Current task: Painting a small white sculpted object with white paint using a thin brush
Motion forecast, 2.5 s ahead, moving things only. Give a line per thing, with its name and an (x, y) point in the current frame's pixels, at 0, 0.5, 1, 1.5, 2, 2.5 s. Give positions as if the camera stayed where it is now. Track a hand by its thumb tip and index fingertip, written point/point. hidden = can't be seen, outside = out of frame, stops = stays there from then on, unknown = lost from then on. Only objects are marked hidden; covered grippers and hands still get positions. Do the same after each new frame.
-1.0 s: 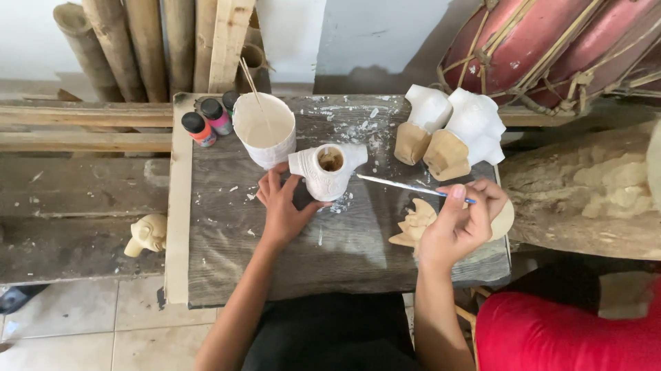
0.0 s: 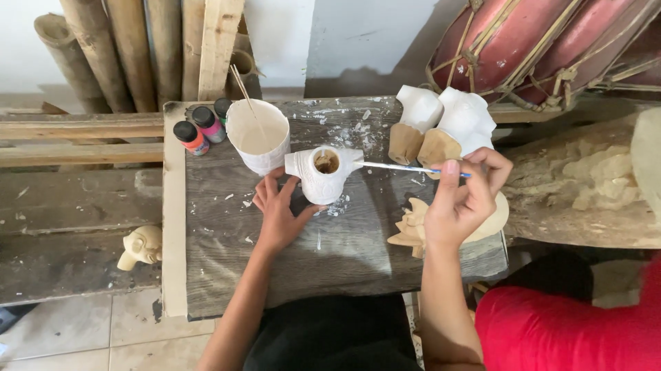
thin paintbrush with blue and white handle: (413, 169) (400, 195) (341, 206) (339, 164) (334, 196) (325, 201)
right hand: (451, 160)/(437, 170) (440, 214)/(425, 211) (356, 217)/(354, 212) (362, 165)/(362, 169) (350, 204)/(350, 203) (333, 212)/(334, 211)

